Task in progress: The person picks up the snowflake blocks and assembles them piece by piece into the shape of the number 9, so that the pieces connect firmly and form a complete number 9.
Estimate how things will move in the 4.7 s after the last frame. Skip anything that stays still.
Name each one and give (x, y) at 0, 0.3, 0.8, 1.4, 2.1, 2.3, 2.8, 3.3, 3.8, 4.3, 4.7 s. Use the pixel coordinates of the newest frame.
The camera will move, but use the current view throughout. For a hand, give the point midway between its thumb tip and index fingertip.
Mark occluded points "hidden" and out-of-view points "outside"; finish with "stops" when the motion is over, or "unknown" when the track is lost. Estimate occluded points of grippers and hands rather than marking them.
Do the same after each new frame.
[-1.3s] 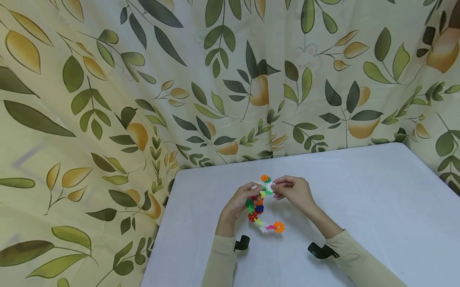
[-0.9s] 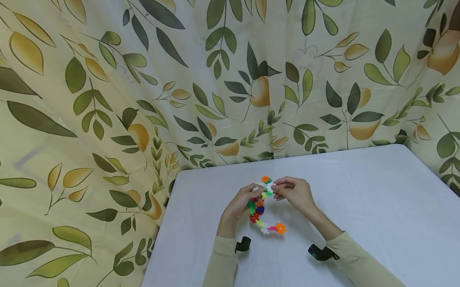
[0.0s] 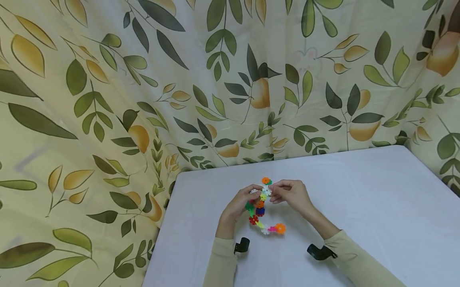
curved chain of multicolored snowflake blocks: (254, 219) (257, 220) (255, 225) (257, 227) (259, 229) (259, 229) (261, 229) (264, 230) stops

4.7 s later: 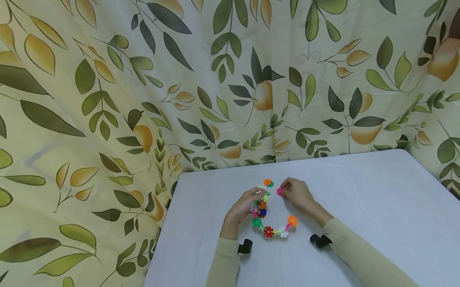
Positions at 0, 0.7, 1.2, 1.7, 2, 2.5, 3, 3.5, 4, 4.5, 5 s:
pink snowflake block: (280, 191) (274, 191) (273, 192) (272, 193) (269, 194) (264, 193) stops
orange snowflake block: (267, 182) (267, 182) (267, 182) (267, 182) (267, 182) (267, 182) (267, 183) (273, 189) (278, 189) (271, 192) (269, 194)
right hand: (289, 189) (285, 188) (285, 189) (283, 192) (281, 192) (282, 186) (275, 187) (280, 191) (287, 188) (280, 192) (279, 194)

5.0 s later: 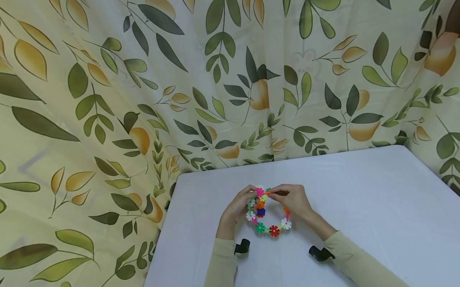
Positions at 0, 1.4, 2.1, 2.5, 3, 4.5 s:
orange snowflake block: (267, 194) (264, 192) (258, 193) stops

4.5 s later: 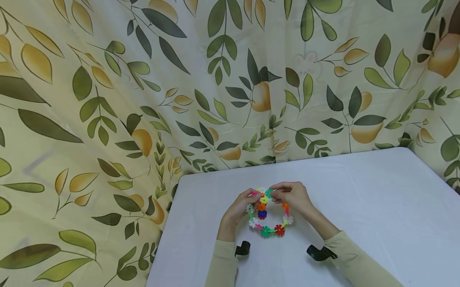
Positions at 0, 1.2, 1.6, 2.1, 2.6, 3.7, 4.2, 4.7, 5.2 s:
white snowflake block: (250, 209) (251, 209) (247, 210) (244, 210) (246, 215) (247, 219) stops
pink snowflake block: (254, 193) (254, 195) (250, 195) (248, 196) hidden (249, 205) stops
dark green snowflake block: (269, 194) (266, 196) (264, 195) (261, 195) stops

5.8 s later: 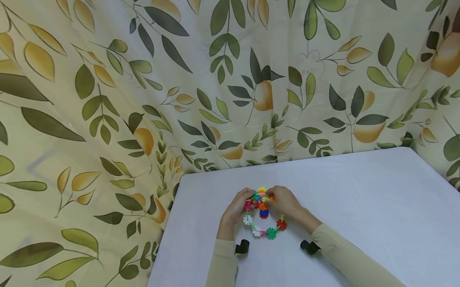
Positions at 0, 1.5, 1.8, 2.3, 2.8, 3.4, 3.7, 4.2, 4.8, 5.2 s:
curved chain of multicolored snowflake blocks: (282, 225) (283, 226) (283, 225) (285, 224) (287, 221) (280, 221) (274, 223) (270, 221) (277, 220) (282, 219)
white snowflake block: (247, 220) (249, 221) (249, 220) (251, 220) (252, 220) (247, 219) (241, 219) (238, 222) (244, 223) (249, 223)
pink snowflake block: (249, 206) (251, 206) (250, 206) (251, 206) (253, 206) (247, 206) (242, 206) (237, 208) (244, 208) (246, 210)
dark green snowflake block: (256, 197) (255, 193) (255, 193) (255, 192) (255, 193) (251, 192) (245, 193) (240, 194) (247, 195) (248, 194)
yellow snowflake block: (267, 199) (269, 193) (269, 194) (269, 193) (267, 193) (265, 192) (260, 194) (253, 195) (259, 193) (260, 193)
right hand: (274, 199) (278, 189) (279, 190) (280, 189) (279, 191) (278, 187) (277, 185) (270, 191) (276, 189) (276, 188)

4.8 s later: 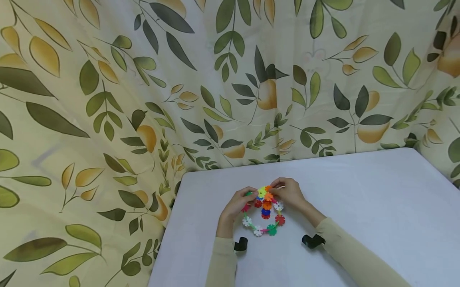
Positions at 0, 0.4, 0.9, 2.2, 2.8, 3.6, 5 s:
curved chain of multicolored snowflake blocks: (280, 219) (284, 218) (286, 219) (292, 216) (289, 215) (290, 217) (295, 213)
white snowflake block: (247, 222) (251, 222) (252, 227) (259, 229) (257, 230) (257, 230) (262, 225)
pink snowflake block: (246, 207) (248, 208) (247, 213) (254, 214) (250, 216) (250, 216) (256, 217)
dark green snowflake block: (249, 194) (250, 193) (251, 201) (255, 203) (252, 203) (253, 205) (258, 206)
left hand: (267, 193) (267, 192) (267, 192) (270, 192) (266, 192) (272, 194) (276, 193)

